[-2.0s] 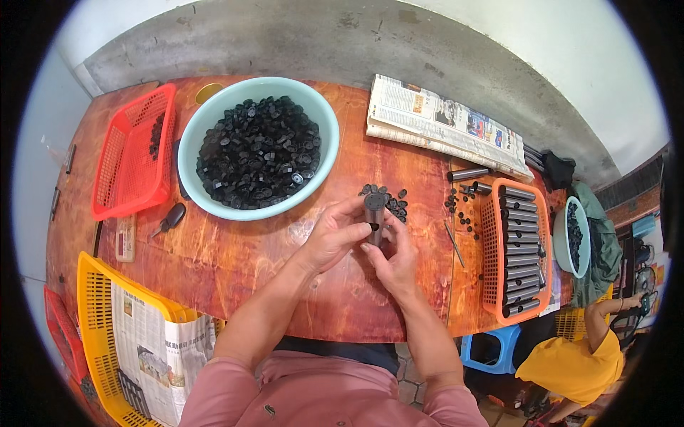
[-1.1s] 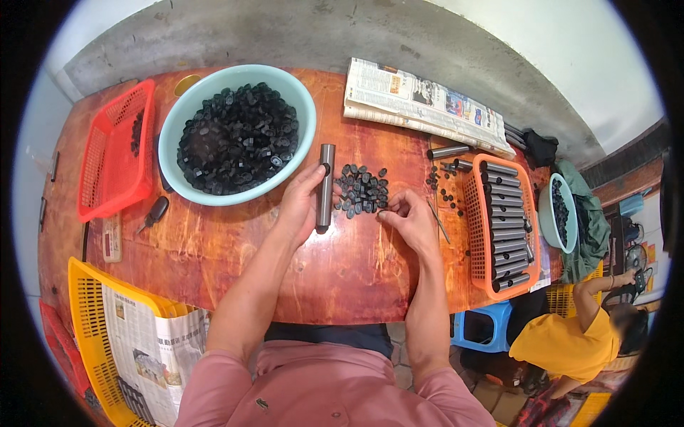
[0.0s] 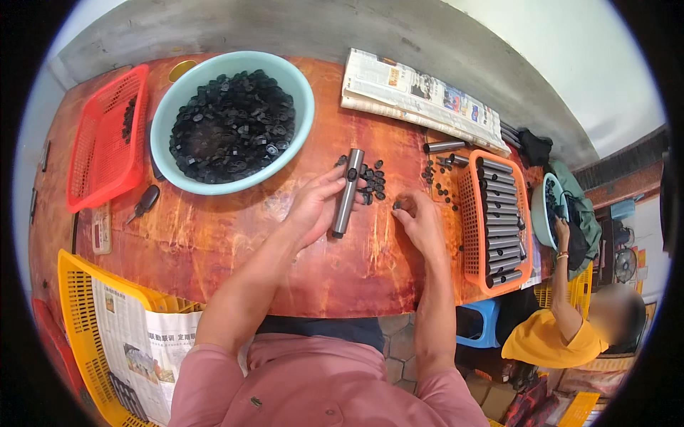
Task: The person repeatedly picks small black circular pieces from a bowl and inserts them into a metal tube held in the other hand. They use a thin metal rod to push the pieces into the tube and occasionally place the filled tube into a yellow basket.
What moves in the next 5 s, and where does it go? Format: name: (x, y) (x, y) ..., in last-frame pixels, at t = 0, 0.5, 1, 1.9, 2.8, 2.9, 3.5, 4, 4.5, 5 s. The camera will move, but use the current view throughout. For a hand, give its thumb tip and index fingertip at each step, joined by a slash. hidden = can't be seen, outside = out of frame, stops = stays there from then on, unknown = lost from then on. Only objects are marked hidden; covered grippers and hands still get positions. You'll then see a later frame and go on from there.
dark metal tube with side hole: (347, 193) (352, 196) (360, 204) (348, 225) (365, 216) (370, 210) (346, 236) (341, 237) (344, 247) (342, 248)
small black oval piece: (397, 206) (396, 200) (367, 190) hidden hidden hidden hidden hidden hidden hidden
left hand: (343, 177)/(356, 166) (348, 182)/(359, 167) (358, 191)/(368, 173) (360, 193)/(369, 210) (374, 206)/(380, 212) (374, 205)/(379, 213) (346, 248)/(345, 229) (339, 247)/(345, 229) (342, 257)/(350, 238) (342, 259)/(347, 239)
right hand: (398, 211)/(402, 198) (395, 207)/(401, 194) (368, 198)/(373, 184) (371, 188)/(371, 176) (392, 191)/(396, 171) (393, 190)/(398, 170) (376, 232)/(370, 222) (366, 238)/(363, 226) (366, 244)/(366, 236) (354, 208)/(361, 207)

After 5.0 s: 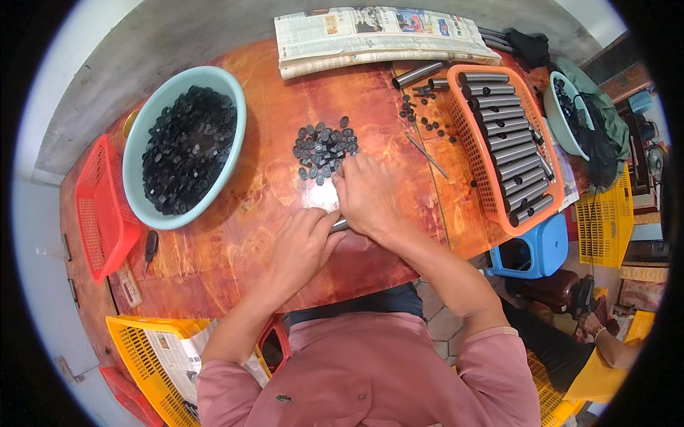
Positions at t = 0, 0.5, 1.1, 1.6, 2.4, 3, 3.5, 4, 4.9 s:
dark metal tube with side hole: (337, 226) (340, 229) (341, 231) (338, 232) (340, 234) (337, 237) (318, 207) (305, 218) (312, 216)
small black oval piece: hidden hidden hidden hidden hidden hidden (336, 213) (336, 213) (349, 191)
left hand: (341, 237)/(337, 216) (338, 243)/(337, 226) (340, 241)/(336, 226) (341, 240)/(337, 224) (342, 243)/(338, 225) (340, 244)/(336, 228) (324, 208)/(319, 194) (289, 200)/(311, 195) (298, 200)/(315, 195)
right hand: (337, 179)/(345, 175) (336, 189)/(344, 184) (335, 188)/(344, 180) (334, 188)/(345, 183) (334, 189)/(344, 184) (335, 193)/(344, 186) (368, 166)/(367, 177) (342, 202)/(349, 193) (364, 190)/(361, 177)

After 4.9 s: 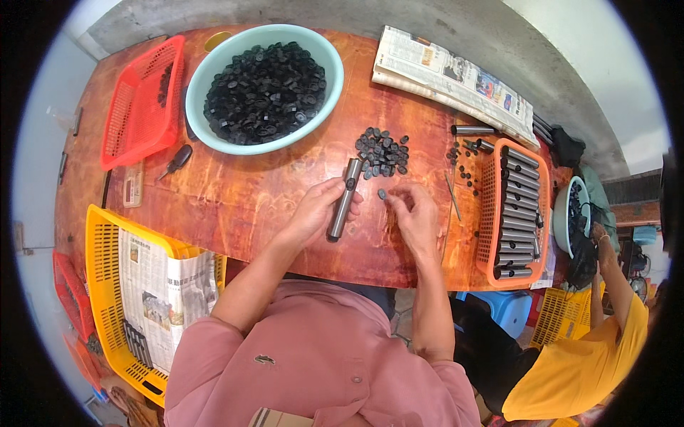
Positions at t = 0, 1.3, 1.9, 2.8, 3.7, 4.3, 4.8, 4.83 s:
dark metal tube with side hole: (344, 200) (345, 207) (352, 243) (359, 251) (359, 236) (355, 235) (360, 247) (360, 248)
small black oval piece: (383, 194) hidden hidden hidden (370, 222) hidden hidden hidden
left hand: (340, 181)/(354, 184) (349, 187)/(362, 189) (365, 221)/(373, 236) (366, 231)/(374, 241) (359, 217)/(371, 218) (359, 216)/(367, 221) (370, 232)/(374, 242) (370, 233)/(374, 242)
right hand: (394, 199)/(396, 187) (356, 202)/(360, 185) (373, 210)/(374, 195) (379, 220)/(377, 203) (372, 229)/(376, 217) (367, 229)/(373, 217) (380, 223)/(380, 212) (381, 222)/(381, 212)

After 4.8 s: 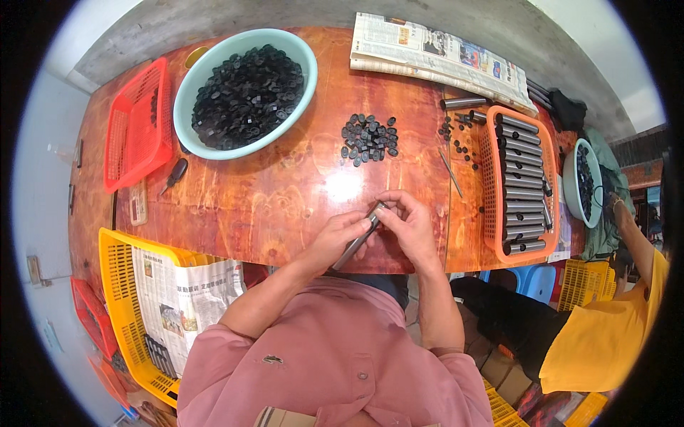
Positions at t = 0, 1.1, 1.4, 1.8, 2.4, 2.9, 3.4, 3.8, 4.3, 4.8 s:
dark metal tube with side hole: (359, 236) (366, 214) (366, 223) (365, 222) (370, 225) (373, 221) (364, 211) (353, 192) (355, 196) (358, 197)
left hand: (367, 220)/(374, 229) (367, 212)/(368, 189) (361, 206)/(379, 204) (367, 215)/(376, 223) (371, 218)/(374, 236) (372, 222)/(378, 228) (368, 218)/(366, 205) (355, 204)/(352, 189) (357, 209)/(357, 191) (357, 208)/(357, 189)
right hand: (377, 208)/(376, 197) (375, 208)/(379, 195) (385, 199)/(386, 184) (375, 210)/(377, 193) (377, 215)/(380, 199) (387, 208)/(389, 192) (388, 198)/(388, 184) (378, 191)/(376, 181) (378, 195)/(378, 187) (371, 159)/(377, 165)

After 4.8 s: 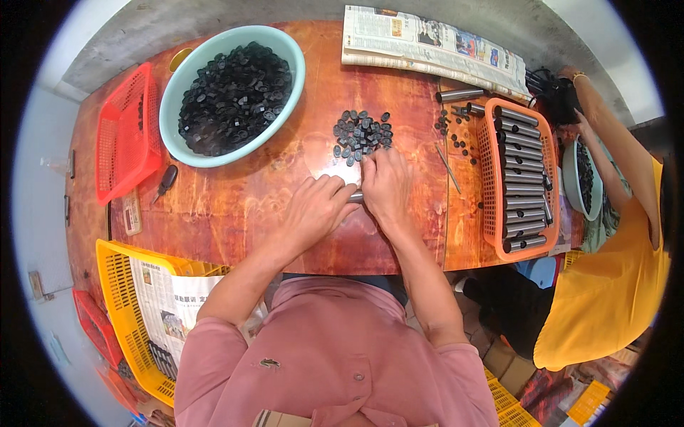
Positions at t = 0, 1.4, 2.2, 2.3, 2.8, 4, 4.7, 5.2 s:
dark metal tube with side hole: (353, 197) (354, 203) (356, 197) (353, 191) (336, 199) (331, 167) (339, 174) (341, 176)
small black oval piece: hidden hidden hidden hidden (357, 191) hidden (350, 165) (363, 158)
left hand: (352, 209)/(352, 190) (354, 214)/(356, 195) (354, 206)/(351, 193) (357, 199)/(354, 185) (335, 175)/(353, 182) (323, 152)/(342, 147) (332, 162)/(350, 152) (331, 163)/(351, 157)
right hand: (365, 157)/(372, 163) (365, 159)/(375, 161) (371, 152)/(376, 157) (388, 148)/(382, 155) (398, 146)/(385, 157) (366, 168)/(365, 154) (359, 175)/(356, 158) (371, 169)/(367, 151)

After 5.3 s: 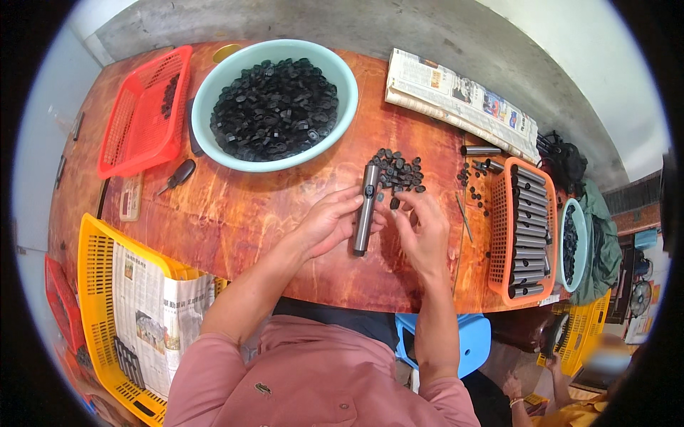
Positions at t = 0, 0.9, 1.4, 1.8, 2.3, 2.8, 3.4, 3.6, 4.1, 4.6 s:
dark metal tube with side hole: (366, 209) (368, 214) (363, 212) (368, 214) (366, 212) (368, 214) (368, 216) (369, 216) (363, 223) (357, 231)
small black oval piece: (394, 203) (404, 198) (391, 227) (391, 226) (391, 226) (390, 229) (396, 213) (382, 205) hidden hidden
left hand: (360, 195)/(377, 191) (363, 197)/(380, 193) (357, 196)/(373, 188) (362, 199)/(378, 192) (359, 197)/(375, 192) (361, 200)/(377, 194) (365, 202)/(380, 197) (367, 203)/(383, 195) (365, 201)/(381, 202) (366, 208)/(366, 231)
right hand: (398, 213)/(399, 196) (407, 208)/(409, 191) (393, 233)/(395, 222) (474, 226)/(480, 216) (393, 237)/(398, 223) (391, 234)/(395, 222) (396, 223)/(400, 206) (384, 215)/(388, 199) (375, 217)/(377, 202) (379, 208)/(378, 195)

